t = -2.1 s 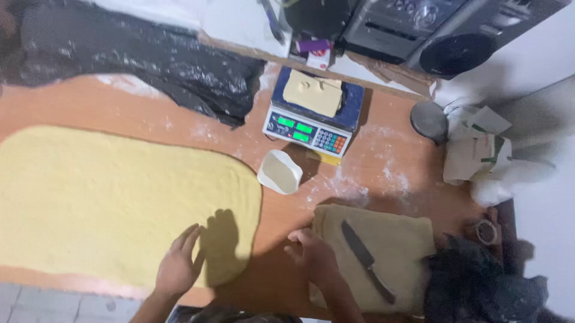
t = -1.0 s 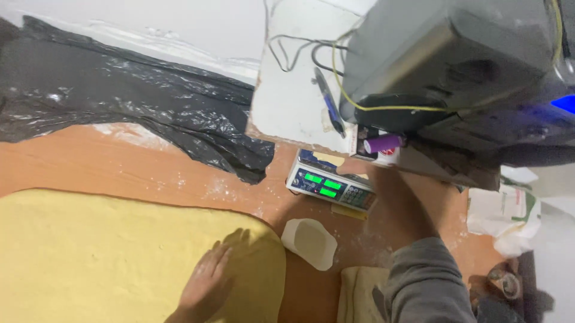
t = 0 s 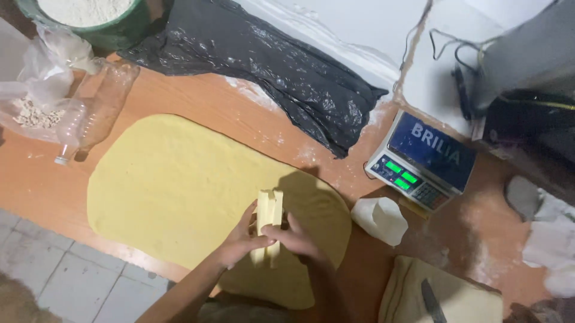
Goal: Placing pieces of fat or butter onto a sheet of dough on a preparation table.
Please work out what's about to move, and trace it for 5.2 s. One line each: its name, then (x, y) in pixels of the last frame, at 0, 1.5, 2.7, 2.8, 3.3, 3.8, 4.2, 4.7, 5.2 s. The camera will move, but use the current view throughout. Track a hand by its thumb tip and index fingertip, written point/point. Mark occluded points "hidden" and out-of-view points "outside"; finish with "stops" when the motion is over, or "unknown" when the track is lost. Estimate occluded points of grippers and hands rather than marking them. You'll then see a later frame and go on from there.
pale yellow butter piece: (275, 220) (223, 214) (167, 243) (167, 245) (221, 218) (251, 279) (280, 225) (258, 279) (240, 216)
pale yellow butter piece: (266, 220) (141, 171) stops
left hand: (273, 241)/(261, 198) (222, 235)/(238, 210) (212, 232)/(235, 213) (214, 207)/(225, 202) (219, 200)/(244, 190) (275, 296)/(280, 236) (260, 169)/(280, 159) (274, 242)/(300, 225) (248, 201)/(246, 167)
right hand: (267, 229)/(273, 213) (234, 227)/(240, 211) (198, 224)/(199, 208) (195, 240)/(203, 220) (235, 212)/(247, 209) (318, 219)/(312, 177) (309, 235)/(306, 206) (307, 233)/(314, 209) (277, 227)/(277, 199)

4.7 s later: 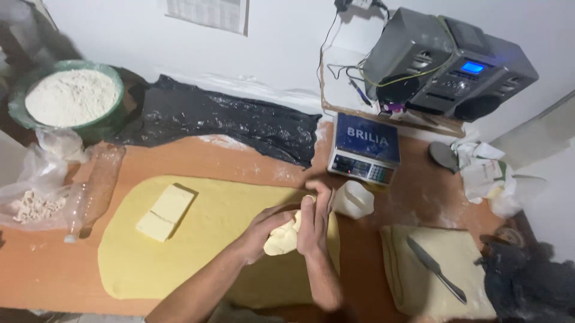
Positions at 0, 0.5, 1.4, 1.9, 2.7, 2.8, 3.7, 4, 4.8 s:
pale yellow butter piece: (284, 237) (264, 202) (245, 223) (246, 213) (285, 227) (283, 216) (297, 218) (281, 225) (268, 218)
left hand: (287, 214)/(303, 205) (261, 192)/(254, 171) (254, 200)/(257, 170) (238, 183)/(243, 190) (281, 203)/(278, 209) (266, 193)/(274, 196) (280, 193)/(294, 191) (281, 193)/(304, 204) (262, 194)/(252, 162)
right hand: (309, 198)/(309, 185) (287, 209)/(281, 194) (248, 195)/(256, 161) (266, 210)/(255, 194) (309, 206)/(307, 187) (304, 217)/(309, 196) (317, 205)/(304, 204) (298, 215)/(298, 222) (290, 204)/(270, 199)

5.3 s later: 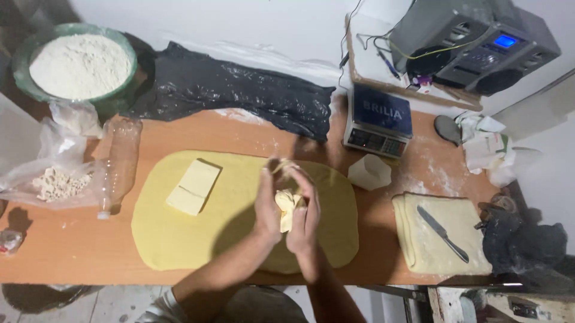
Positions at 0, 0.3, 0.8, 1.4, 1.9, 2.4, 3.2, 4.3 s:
pale yellow butter piece: (287, 206) (289, 209) (288, 190) (306, 203) (323, 213) (328, 209) (340, 195) (341, 219)
left hand: (263, 174)/(281, 157) (270, 167)/(288, 159) (266, 176)/(269, 187) (290, 178)/(288, 147) (326, 192)/(315, 161) (307, 177)/(311, 191) (302, 178)/(315, 175) (329, 189)/(346, 193)
right hand: (303, 195)/(294, 174) (305, 191)/(299, 200) (314, 187)/(301, 171) (316, 185)/(307, 183) (330, 182)/(318, 182) (343, 194)/(342, 179) (349, 207)/(343, 191) (353, 196)/(348, 183)

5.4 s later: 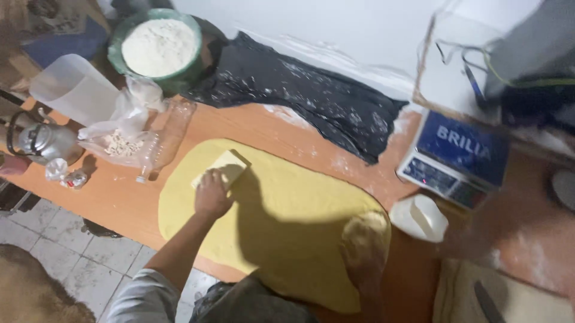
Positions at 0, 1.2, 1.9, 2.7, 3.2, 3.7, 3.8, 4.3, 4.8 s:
pale yellow butter piece: (363, 228) (361, 214) stops
pale yellow butter piece: (223, 170) (228, 218) (225, 235) (310, 228) (307, 236) (320, 292) (307, 283) (230, 248) (232, 210)
left hand: (236, 193)/(220, 173) (229, 228)/(259, 173) (250, 218)/(280, 211) (315, 259)/(296, 210) (297, 186)/(301, 196) (341, 260)/(357, 222) (338, 244)/(339, 230) (282, 212)/(291, 189) (257, 182)/(269, 163)
right hand: (344, 223)/(356, 212) (247, 220)/(266, 194) (255, 214)/(263, 189) (360, 203)/(331, 187) (340, 225)/(335, 204) (374, 291)/(379, 216) (346, 273)/(361, 206) (265, 258)/(284, 211) (251, 216)/(274, 200)

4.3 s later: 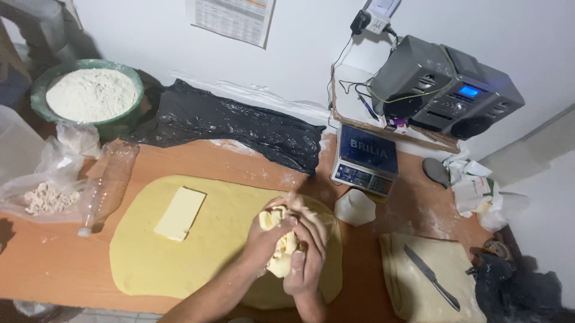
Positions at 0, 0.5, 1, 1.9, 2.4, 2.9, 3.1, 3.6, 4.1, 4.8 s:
pale yellow butter piece: (280, 242) (270, 221) (254, 226) (266, 213) (315, 225) (331, 229) (334, 232) (343, 227) (328, 233) (278, 211)
left hand: (294, 219)/(293, 202) (262, 203)/(266, 188) (260, 208)/(261, 204) (284, 205)/(282, 208) (302, 211)/(290, 221) (327, 212)/(339, 201) (328, 211)/(327, 221) (364, 227)/(378, 205) (296, 192)/(302, 204) (260, 184)/(272, 188)
right hand: (298, 250)/(295, 217) (269, 228)/(281, 214) (263, 232)/(265, 204) (304, 222)/(293, 202) (311, 227)/(316, 215) (334, 246)/(346, 222) (330, 252)/(339, 229) (359, 223)/(341, 210) (352, 252)/(346, 222) (269, 231)/(284, 197)

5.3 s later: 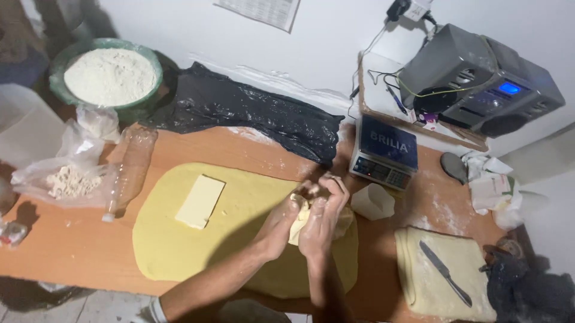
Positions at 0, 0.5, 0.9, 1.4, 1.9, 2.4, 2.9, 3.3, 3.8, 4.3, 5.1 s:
pale yellow butter piece: (301, 222) (313, 222) (301, 211) (341, 233) (343, 216) (326, 220) (354, 230) (342, 243) (341, 241) (335, 246) (335, 246)
left hand: (296, 200)/(310, 186) (294, 189)/(310, 191) (279, 186)/(280, 201) (339, 205)/(334, 215) (314, 189)/(324, 197) (302, 186)/(311, 197) (362, 210)/(343, 182) (325, 210)/(307, 186) (204, 216)/(175, 199) (211, 207)/(182, 188) (194, 193)/(206, 192)
right hand: (327, 197)/(316, 184) (342, 208)/(336, 201) (340, 214)/(329, 198) (376, 203)/(354, 212) (346, 236)/(369, 203) (352, 210)/(336, 212) (356, 213)/(339, 215) (362, 237)/(350, 233) (315, 264)/(320, 246) (277, 251)/(281, 242) (218, 204)/(218, 200)

